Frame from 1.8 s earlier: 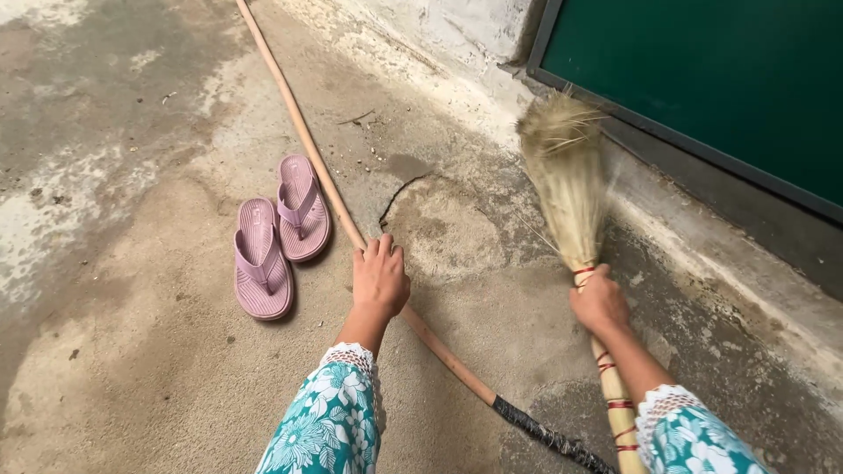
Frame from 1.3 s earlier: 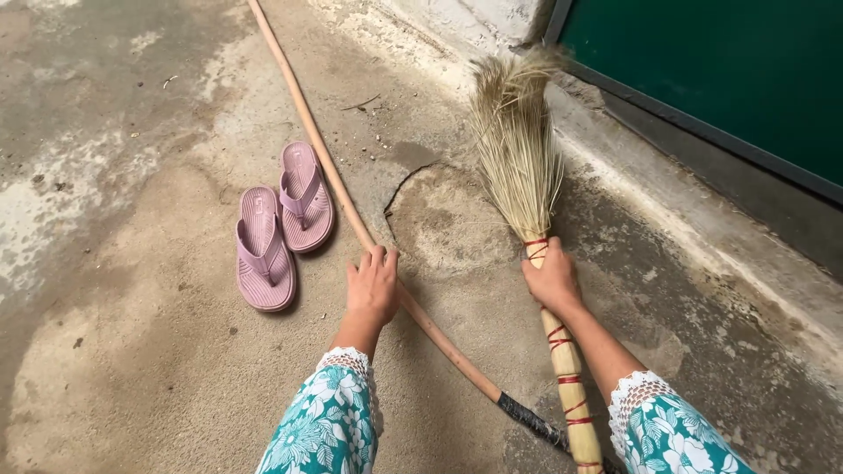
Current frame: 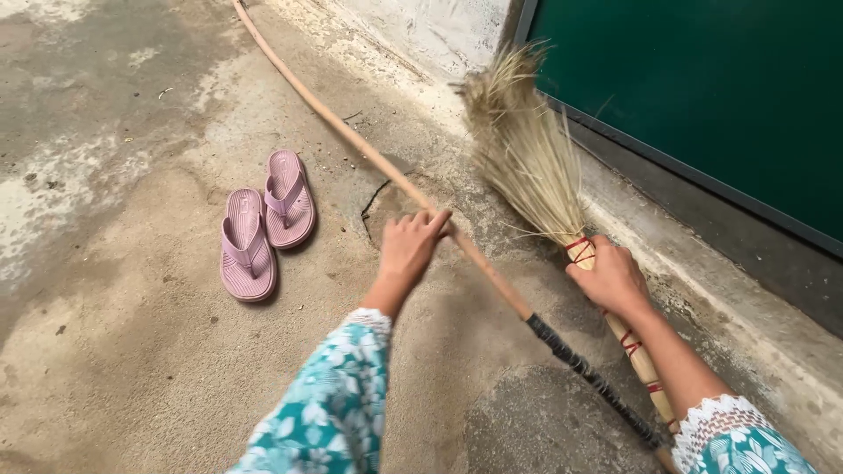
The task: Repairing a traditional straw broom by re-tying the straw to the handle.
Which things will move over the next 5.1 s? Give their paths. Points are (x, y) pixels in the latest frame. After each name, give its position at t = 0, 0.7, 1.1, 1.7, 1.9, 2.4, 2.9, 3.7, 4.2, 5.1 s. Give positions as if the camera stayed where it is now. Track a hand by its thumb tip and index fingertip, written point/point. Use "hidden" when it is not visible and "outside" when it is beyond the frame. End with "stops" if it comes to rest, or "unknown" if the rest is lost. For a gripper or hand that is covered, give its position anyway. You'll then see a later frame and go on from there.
straw broom with red ties: (577, 248) (485, 243) (305, 250) (316, 249) (340, 239) (373, 250) (344, 258) (214, 270) (96, 450) (131, 409)
orange hose with black tape: (448, 226) (428, 251) (371, 240) (393, 259) (434, 218) (445, 179) stops
pink flip-flop: (246, 246) (246, 246) (246, 246) (246, 246) (246, 246) (246, 246) (246, 246) (246, 246) (246, 246) (203, 254)
pink flip-flop: (288, 199) (288, 199) (288, 199) (288, 199) (288, 199) (288, 199) (288, 199) (288, 199) (288, 199) (267, 216)
left hand: (438, 237)/(448, 216) (452, 258)/(443, 263) (334, 247)/(342, 248) (340, 249)/(347, 260) (357, 242)/(365, 253) (385, 250)/(396, 260) (364, 249)/(373, 261) (226, 265)/(231, 286) (126, 339)/(131, 349) (269, 289)/(260, 284)
right hand: (571, 271)/(588, 251) (482, 259)/(499, 246) (357, 292)/(362, 278) (433, 312)/(440, 295) (467, 261)/(480, 276) (504, 278)/(520, 262) (385, 316)/(394, 314) (286, 299)/(298, 281) (218, 410)/(221, 404) (283, 263)/(292, 240)

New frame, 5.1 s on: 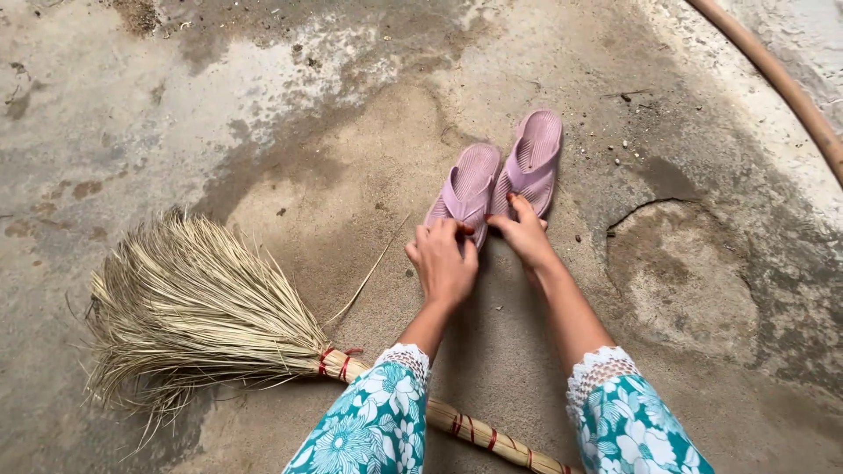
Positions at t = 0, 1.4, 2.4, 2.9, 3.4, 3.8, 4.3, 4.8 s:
pink flip-flop: (465, 198) (482, 224) (498, 187) (491, 189) (551, 187) (526, 208) (522, 195) (537, 185)
pink flip-flop: (529, 169) (583, 252) (623, 212) (600, 204) (594, 194) (642, 167) (559, 201) (623, 219)
left hand: (472, 244)/(463, 232) (451, 215)/(456, 215) (479, 196)/(487, 200) (473, 198)/(482, 204) (521, 189)/(537, 195) (500, 214)/(499, 214) (486, 206)/(495, 213) (523, 186)/(512, 172)
right hand: (491, 216)/(508, 192) (593, 248)/(580, 238) (632, 222)/(633, 207) (615, 216)/(611, 202) (606, 213)/(604, 196) (655, 189)/(654, 172) (585, 228)/(586, 203) (634, 228)/(639, 212)

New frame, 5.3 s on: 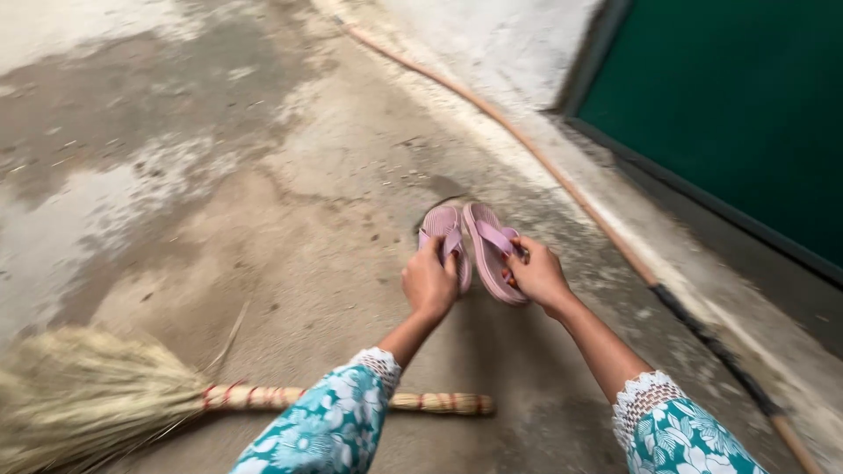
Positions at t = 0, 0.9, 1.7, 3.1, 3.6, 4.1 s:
straw broom with red ties: (213, 396) (213, 396) (213, 396) (177, 407) (292, 366) (300, 366)
pink flip-flop: (444, 244) (619, 309) (566, 324) stops
pink flip-flop: (494, 252) (663, 348) (612, 314) stops
left hand: (453, 253)/(442, 237) (622, 338)/(615, 318) (538, 283)/(532, 257) (220, 335)/(211, 318) (262, 305)/(261, 292) (264, 308)/(263, 295)
right hand: (508, 254)/(505, 242) (666, 365)/(673, 355) (559, 280)/(564, 263) (287, 374)/(282, 355) (378, 338)/(368, 328) (341, 365)/(322, 332)

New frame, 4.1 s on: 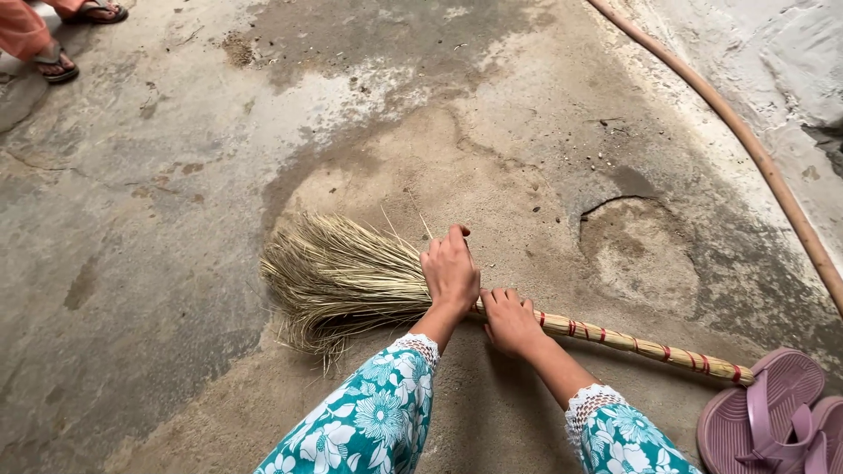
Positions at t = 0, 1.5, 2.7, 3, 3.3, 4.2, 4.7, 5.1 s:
straw broom with red ties: (472, 308) (540, 316) (624, 351) (619, 360) (618, 362) (658, 304) (664, 353) (658, 315)
left hand: (460, 246)/(462, 235) (483, 238)/(489, 227) (525, 235)/(529, 231) (533, 237)/(539, 234) (529, 239)/(536, 236) (527, 221)/(532, 211) (544, 237)/(557, 223) (559, 227)/(563, 207)
right hand: (487, 327)/(484, 291) (580, 332)/(580, 329) (649, 373)/(657, 361) (617, 385)/(629, 362) (590, 373)/(612, 365) (639, 307)/(660, 308) (649, 369)/(672, 373) (648, 318)/(672, 335)

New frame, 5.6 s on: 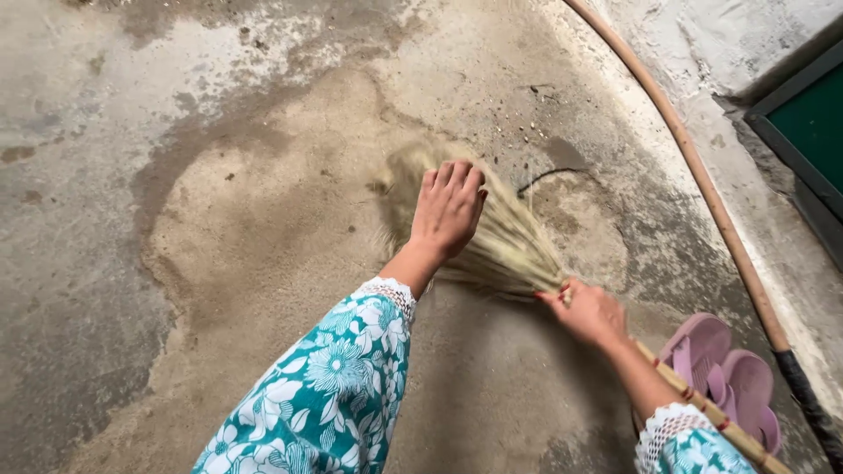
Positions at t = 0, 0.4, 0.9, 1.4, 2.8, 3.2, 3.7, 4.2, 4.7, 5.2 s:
straw broom with red ties: (562, 291) (521, 293) (528, 291) (500, 300) (596, 241) (537, 262) (476, 224) (478, 219) (460, 214) (474, 214)
left hand: (482, 195)/(479, 178) (481, 184)/(477, 167) (474, 192)/(470, 176) (457, 174)/(452, 159) (534, 226)/(510, 215) (471, 302)/(478, 285) (412, 266)/(424, 250) (402, 245)/(415, 227) (414, 259)/(408, 247) (417, 233)/(404, 221)
right hand: (541, 295)/(563, 302) (505, 298)/(522, 302) (508, 296)/(531, 297) (484, 303)/(502, 307) (583, 221)/(582, 238) (531, 247)/(524, 261) (460, 217)/(458, 224) (462, 208)/(458, 216) (444, 212)/(438, 220) (460, 203)/(455, 212)

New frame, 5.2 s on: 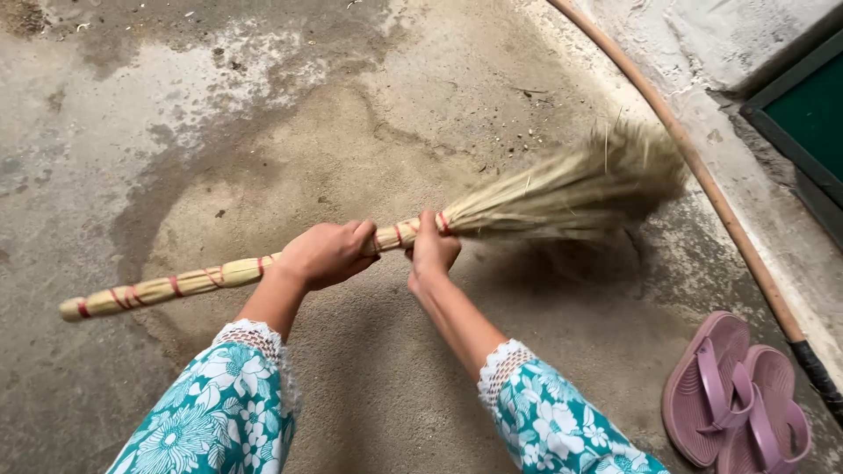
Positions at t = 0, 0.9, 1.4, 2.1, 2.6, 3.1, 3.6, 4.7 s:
straw broom with red ties: (440, 224) (444, 226) (437, 285) (446, 271) (490, 213) (685, 257) (724, 298) (652, 292)
left hand: (376, 253)/(361, 240) (381, 264)/(359, 250) (373, 301)/(363, 290) (383, 284)/(367, 276) (424, 274)/(404, 267) (426, 231)/(416, 217) (447, 239)/(433, 227) (459, 242)/(442, 230)
right hand: (424, 213)/(421, 222) (422, 217)/(416, 227) (442, 286)/(426, 303) (439, 252)/(423, 264) (486, 206)/(485, 201) (654, 252)/(691, 273) (695, 304)/(717, 314) (638, 299)/(629, 299)

